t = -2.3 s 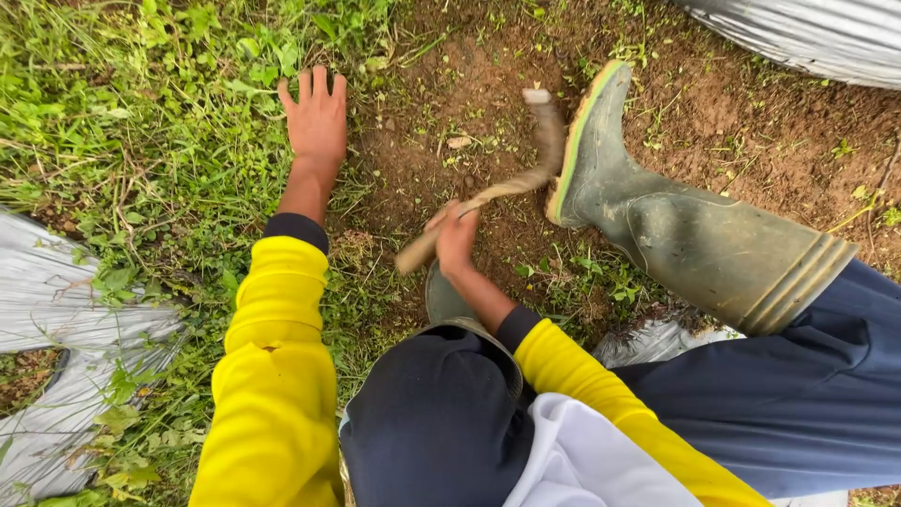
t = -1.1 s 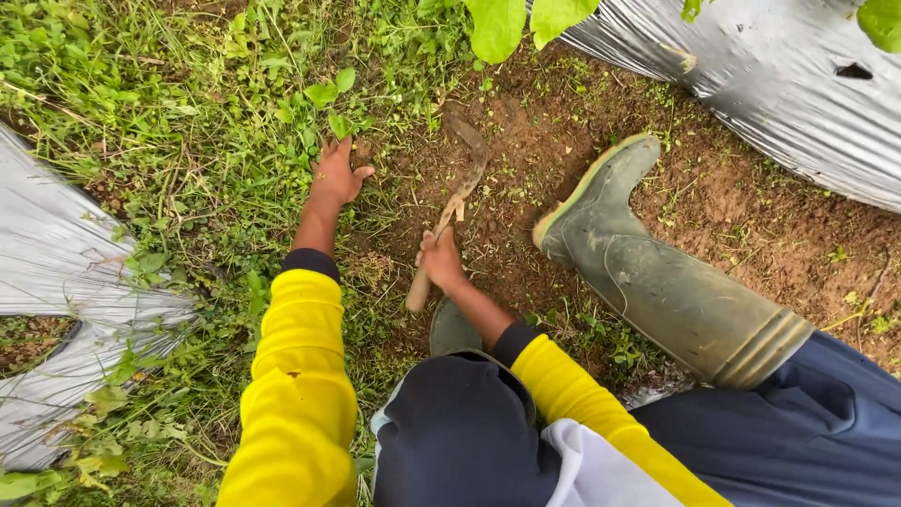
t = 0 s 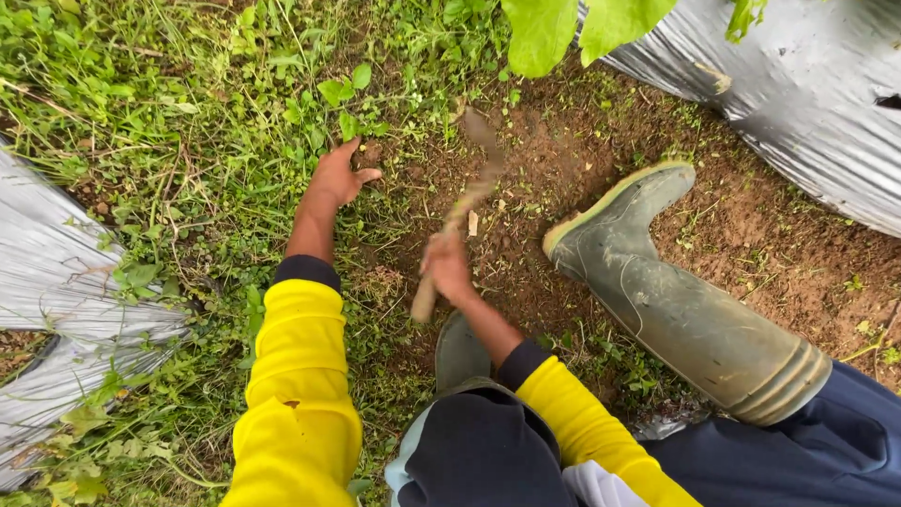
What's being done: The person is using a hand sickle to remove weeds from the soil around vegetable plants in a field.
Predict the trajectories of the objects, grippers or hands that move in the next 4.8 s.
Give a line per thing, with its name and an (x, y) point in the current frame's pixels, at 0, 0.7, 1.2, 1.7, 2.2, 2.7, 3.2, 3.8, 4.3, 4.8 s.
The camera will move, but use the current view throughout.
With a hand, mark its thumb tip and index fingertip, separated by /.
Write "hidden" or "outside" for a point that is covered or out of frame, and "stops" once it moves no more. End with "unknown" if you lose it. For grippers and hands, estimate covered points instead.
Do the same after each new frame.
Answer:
hand sickle with wooden handle: (463, 206) (443, 233) (456, 234) (494, 223) (572, 178) (540, 188) (466, 190) (442, 229) (423, 228) (485, 204)
left hand: (383, 175)/(361, 141) (375, 168)/(359, 142) (375, 167)/(359, 143) (378, 168)/(360, 143) (377, 168)/(358, 148) (374, 169)/(353, 149) (374, 171)/(355, 149) (371, 189)/(358, 157) (345, 287)/(321, 214) (343, 247)/(310, 203)
right hand: (437, 233)/(436, 237) (414, 287)/(412, 291) (418, 283)/(418, 281) (448, 243)/(452, 234) (520, 187)/(526, 181) (491, 201)/(494, 194) (439, 228)/(438, 229) (430, 280)/(426, 283) (407, 288)/(407, 278) (438, 244)/(452, 222)

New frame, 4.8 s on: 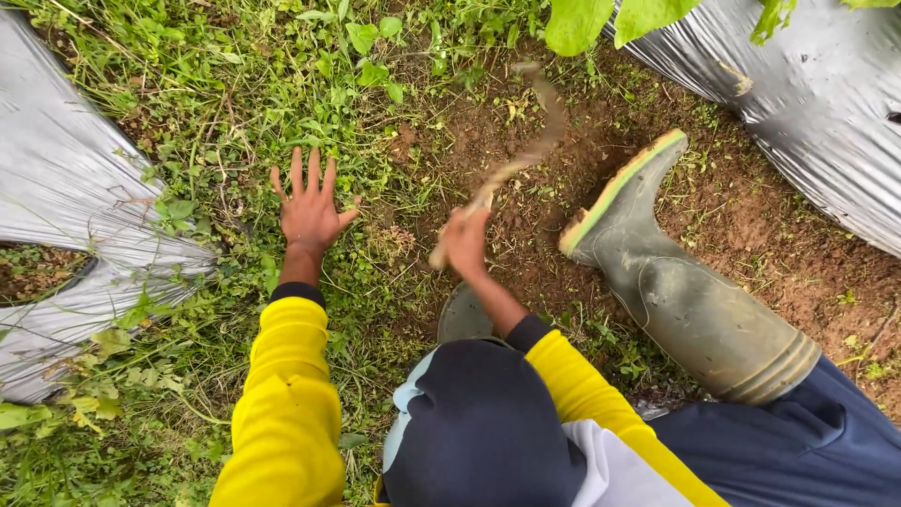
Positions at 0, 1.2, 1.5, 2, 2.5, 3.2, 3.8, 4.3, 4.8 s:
hand sickle with wooden handle: (500, 176) (561, 158) (469, 196) (451, 208) (437, 194) (488, 146) (464, 158) (533, 186) (569, 188)
left hand: (358, 207)/(331, 160) (352, 199)/(331, 164) (352, 198)/(332, 163) (351, 194)/(332, 159) (352, 194)/(333, 161) (350, 194)/(331, 158) (355, 208)/(338, 160) (564, 108)/(565, 50) (488, 67)/(492, 34)
right hand: (451, 210)/(466, 191) (523, 175)/(516, 177) (449, 240)/(448, 236) (428, 256)/(426, 254) (417, 246)/(416, 245) (452, 178)/(451, 179) (442, 193)/(440, 194) (510, 221)/(504, 231) (542, 225)/(535, 229)

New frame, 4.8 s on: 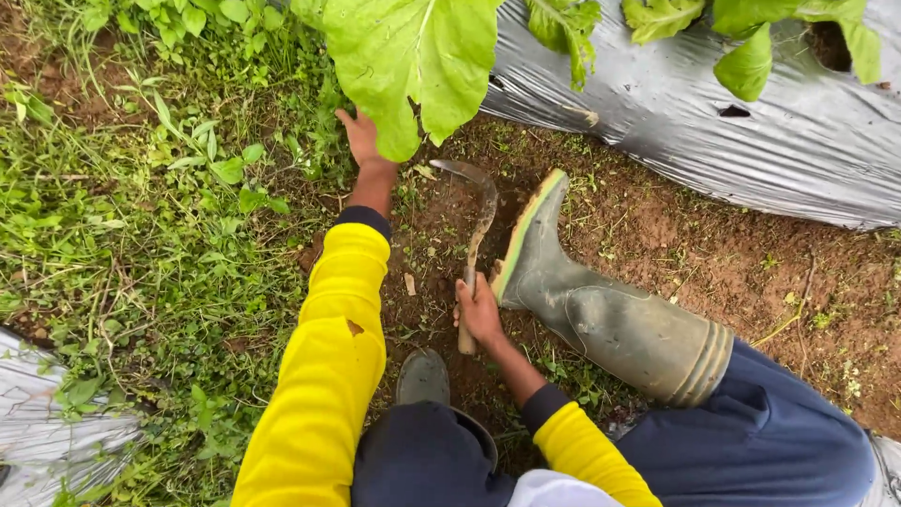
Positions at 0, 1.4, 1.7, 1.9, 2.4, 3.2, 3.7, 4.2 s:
hand sickle with wooden handle: (477, 239) (442, 245) (441, 251) (441, 252) (436, 251) (437, 248) (438, 249) (435, 256)
left hand: (376, 150)/(371, 120) (366, 131)/(359, 109) (384, 95)/(367, 98) (382, 90)/(378, 98) (352, 123)/(373, 121) (343, 89)/(371, 91) (357, 142)/(405, 123) (456, 128)/(449, 143)
right hand: (463, 281)/(459, 286) (428, 288)/(431, 286) (430, 295)/(429, 293) (430, 298)/(427, 298) (428, 295)/(425, 294) stops

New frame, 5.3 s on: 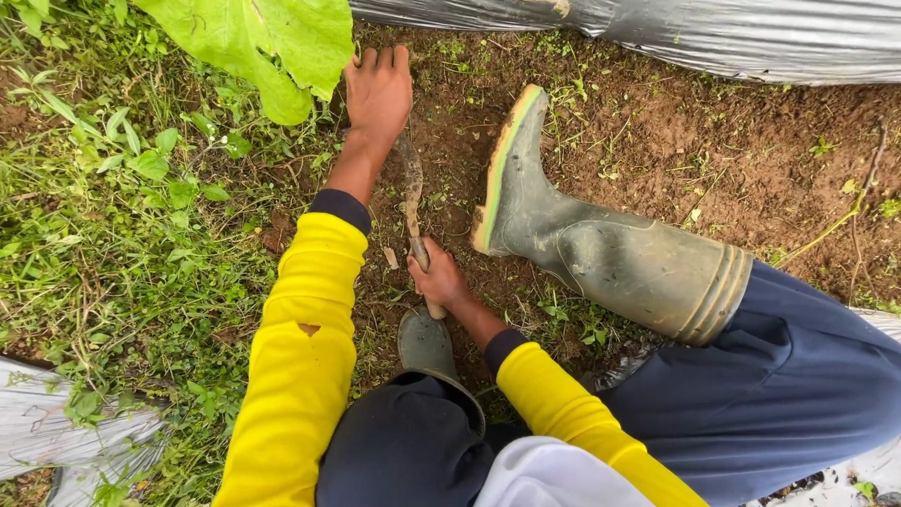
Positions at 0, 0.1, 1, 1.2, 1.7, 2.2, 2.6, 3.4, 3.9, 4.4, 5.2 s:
hand sickle with wooden handle: (411, 211) (412, 210) (412, 211) (414, 221) (412, 242) (407, 208) (409, 206) (446, 176) (444, 184) (417, 214) (479, 163)
clump of weeds with soil and roots: hidden hidden hidden hidden hidden (381, 48) (358, 67) (201, 207) stops
left hand: (406, 70)/(400, 58) (436, 63)/(414, 49) (441, 98)/(425, 69) (480, 81)/(456, 49) (470, 82)/(470, 61) (394, 64)/(392, 87) (379, 98)/(386, 115) (276, 218)/(269, 189) (278, 244)/(244, 229) (285, 236)/(250, 221) (284, 233)/(247, 219)
right hand: (408, 259)/(414, 259) (408, 258)/(414, 259) (409, 258)/(414, 261) (407, 258)/(414, 260) (404, 259)/(410, 259) (405, 254)/(408, 254) (407, 253)/(410, 253) (410, 217)/(412, 213) (414, 229)/(415, 228) (396, 258)/(398, 252) (412, 192)/(417, 193)

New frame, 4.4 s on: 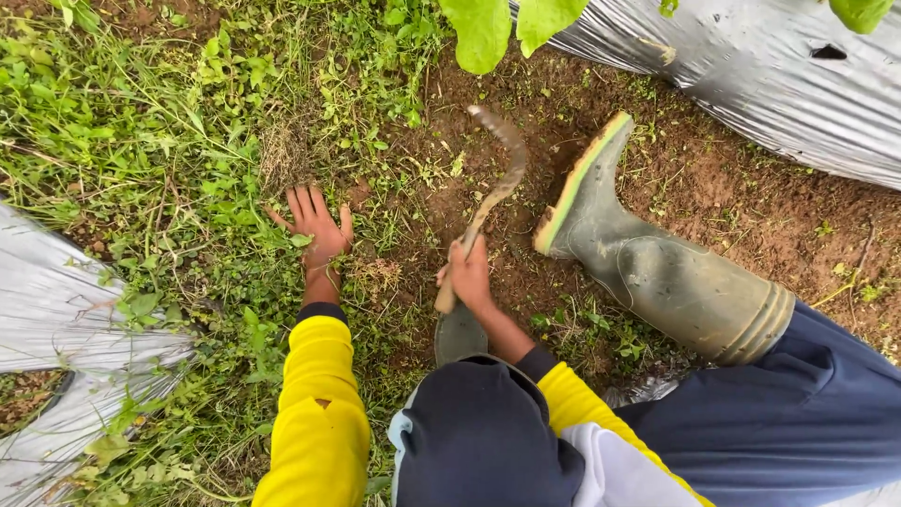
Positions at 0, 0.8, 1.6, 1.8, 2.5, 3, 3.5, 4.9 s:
hand sickle with wooden handle: (487, 206) (560, 170) (545, 182) (569, 192) (436, 209) (526, 187) (443, 214) (458, 109)
left hand: (344, 203)/(313, 182) (344, 200)/(313, 178) (346, 198)/(315, 176) (343, 196)/(313, 178) (345, 202)/(314, 179) (343, 201)/(314, 181) (343, 194)/(318, 178) (312, 123)/(297, 115)
right hand: (457, 242)/(459, 237) (492, 183)/(494, 186) (495, 194)/(498, 195) (510, 212)/(527, 206) (417, 253)/(419, 254) (464, 214)/(468, 211) (450, 263)/(456, 249) (520, 134)/(505, 100)

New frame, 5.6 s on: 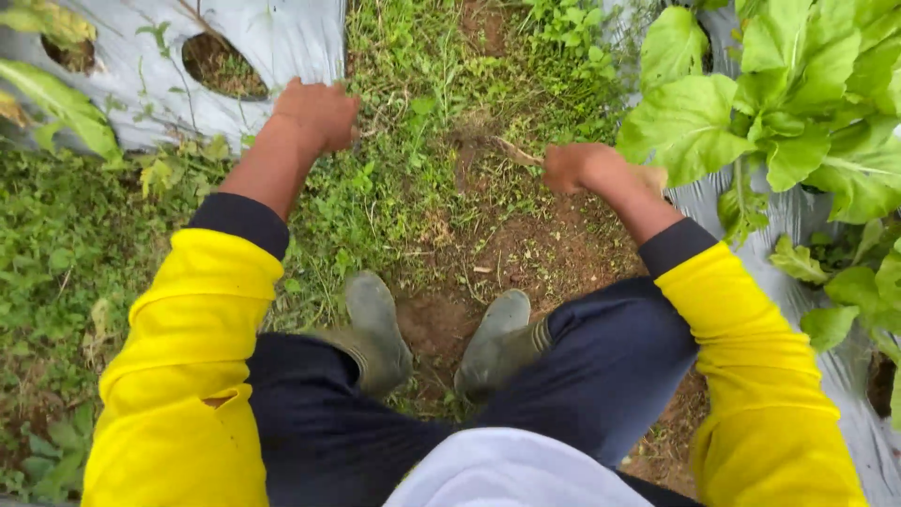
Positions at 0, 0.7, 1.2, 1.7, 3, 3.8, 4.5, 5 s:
hand sickle with wooden handle: (518, 152) (505, 172) (496, 181) (521, 143) (639, 48) (602, 112) (518, 170) (519, 181)
left hand: (344, 133)/(352, 123) (368, 207)/(369, 180) (379, 202)/(379, 178) (724, 423)/(689, 393) outside/(605, 504) outside/(670, 506) (410, 166)/(399, 161) (419, 183)/(396, 184)
right hand: (553, 187)/(559, 188) (522, 200)/(561, 210) (515, 202)/(555, 209) (531, 172)/(566, 178) (601, 93)/(613, 107) (610, 151)/(630, 165) (541, 200)/(575, 212) (537, 213)/(574, 207)

